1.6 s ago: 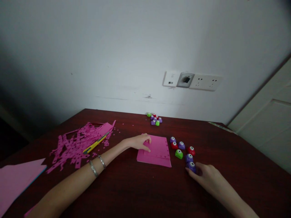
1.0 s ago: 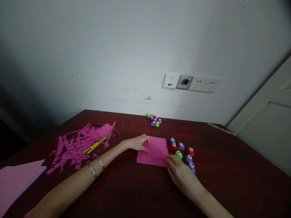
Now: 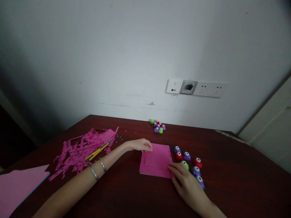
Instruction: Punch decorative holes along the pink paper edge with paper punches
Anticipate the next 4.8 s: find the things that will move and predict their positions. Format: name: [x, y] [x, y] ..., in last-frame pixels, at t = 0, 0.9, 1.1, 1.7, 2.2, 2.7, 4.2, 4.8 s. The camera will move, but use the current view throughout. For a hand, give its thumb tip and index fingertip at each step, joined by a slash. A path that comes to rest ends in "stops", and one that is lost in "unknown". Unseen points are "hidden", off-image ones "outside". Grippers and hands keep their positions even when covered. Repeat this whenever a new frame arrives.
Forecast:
purple paper punch: [156, 130] [156, 129] [157, 129] [157, 129] [160, 139] [162, 139] [171, 148] [171, 167]
left hand: [152, 151]/[153, 152] [157, 133]/[155, 132] [156, 132]/[155, 131] [157, 132]/[154, 132] [159, 142]/[157, 141] [162, 144]/[163, 140] [151, 155]/[148, 146] [151, 155]/[149, 145]
right hand: [174, 175]/[167, 168] [174, 170]/[171, 159] [174, 169]/[171, 159] [169, 149]/[162, 147] [164, 144]/[162, 138] [164, 144]/[162, 137] [168, 151]/[172, 154] [170, 170]/[169, 168]

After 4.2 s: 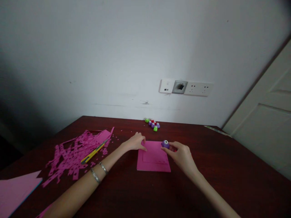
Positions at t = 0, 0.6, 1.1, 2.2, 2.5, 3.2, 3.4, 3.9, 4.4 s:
small pink paper square: [155, 153] [155, 152] [155, 152] [155, 145] [156, 145] [156, 146] stops
purple paper punch: [165, 144] [166, 161] [166, 162] [165, 160] stops
left hand: [147, 152]/[144, 144] [147, 152]/[145, 143] [148, 149]/[144, 146] [146, 143]/[144, 145] [147, 145]/[146, 146] [148, 146]/[146, 147] stops
right hand: [163, 147]/[166, 150] [165, 165]/[164, 163] [166, 165]/[163, 163] [164, 163]/[166, 163] [163, 161]/[166, 163] stops

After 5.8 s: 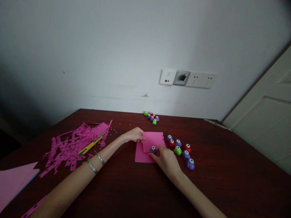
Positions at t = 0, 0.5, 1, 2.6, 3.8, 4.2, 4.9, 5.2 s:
purple paper punch: [153, 150] [153, 150] [153, 151] [152, 151] [152, 150] [151, 153] [196, 151] [197, 153]
left hand: [147, 139]/[143, 141] [145, 137]/[144, 130] [145, 146]/[145, 142] [155, 147]/[147, 152] [147, 144]/[143, 141] stops

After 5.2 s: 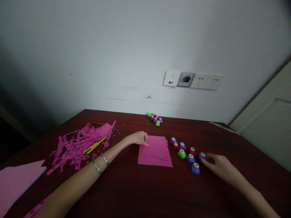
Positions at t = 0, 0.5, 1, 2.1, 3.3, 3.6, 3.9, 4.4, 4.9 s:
green paper punch: [158, 124] [158, 124] [158, 124] [158, 124] [158, 122] [155, 123] [152, 127] [154, 132] [156, 132]
left hand: [148, 147]/[146, 143] [148, 147]/[146, 143] [149, 141]/[147, 138] [151, 129]/[150, 130] [159, 125]/[156, 124] [157, 125]/[154, 126] [153, 130]/[150, 130] [154, 135]/[154, 134] [157, 136]/[159, 134]
right hand: [199, 157]/[205, 166] [195, 155]/[198, 160] [161, 162]/[159, 151] [163, 160]/[158, 150] [164, 158]/[159, 150] [164, 158]/[159, 150] [164, 159]/[159, 150] [162, 138]/[159, 133] [160, 137]/[156, 131]

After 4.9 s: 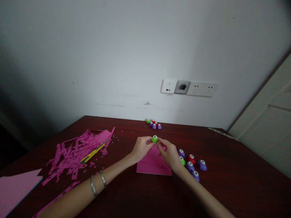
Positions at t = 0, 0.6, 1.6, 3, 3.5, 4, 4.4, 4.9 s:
small pink paper square: [153, 156] [153, 156] [154, 156] [154, 145] [155, 142] stops
green paper punch: [155, 139] [159, 139] [164, 146] [170, 155] [164, 156] stops
left hand: [156, 143]/[158, 141] [155, 148]/[162, 141] [149, 154]/[147, 144] [148, 140]/[147, 140] stops
right hand: [159, 144]/[155, 138] [159, 143]/[158, 138] [163, 150]/[161, 146] [169, 160]/[167, 153] [163, 160]/[163, 160] [163, 158]/[164, 158] [164, 156]/[168, 161] [164, 156]/[168, 161]

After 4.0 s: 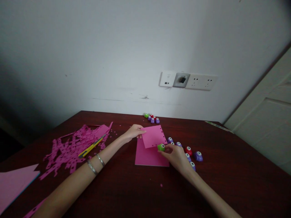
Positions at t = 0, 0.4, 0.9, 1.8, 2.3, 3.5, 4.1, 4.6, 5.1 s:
small pink paper square: [154, 137] [153, 136] [154, 136] [153, 136] [153, 136] [157, 142] stops
green paper punch: [161, 148] [163, 147] [163, 147] [164, 147] [164, 147] [154, 153] [153, 155] stops
left hand: [146, 132]/[145, 133] [146, 131]/[145, 133] [146, 132]/[146, 133] [147, 132]/[147, 133] [147, 132]/[146, 133] [151, 136]/[150, 137] [150, 138]/[150, 135] [148, 147]/[149, 143] [146, 140]/[150, 143]
right hand: [161, 150]/[162, 151] [162, 149]/[165, 154] [162, 149]/[165, 153] [163, 149]/[167, 153] [163, 149]/[168, 153] [154, 156]/[159, 159] [154, 161]/[158, 158] [157, 159]/[156, 157] [156, 159]/[156, 159]

